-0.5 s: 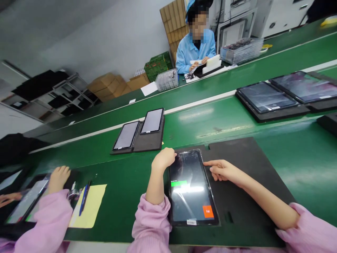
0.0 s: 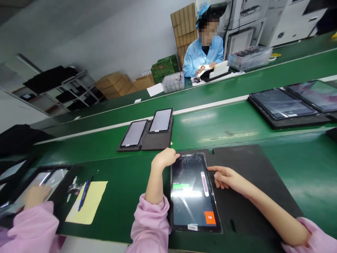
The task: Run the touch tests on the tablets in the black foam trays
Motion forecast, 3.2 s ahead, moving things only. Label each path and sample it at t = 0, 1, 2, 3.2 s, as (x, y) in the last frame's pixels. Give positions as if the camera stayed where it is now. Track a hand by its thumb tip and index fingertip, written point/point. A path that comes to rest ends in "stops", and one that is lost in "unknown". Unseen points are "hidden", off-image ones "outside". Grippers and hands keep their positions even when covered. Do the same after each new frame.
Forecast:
left hand: (178, 155)/(174, 164) (173, 164)/(174, 156) (195, 158)/(197, 150) (198, 159)/(203, 160)
right hand: (213, 176)/(204, 170) (205, 193)/(199, 183) (212, 170)/(208, 168) (209, 126)/(211, 129)

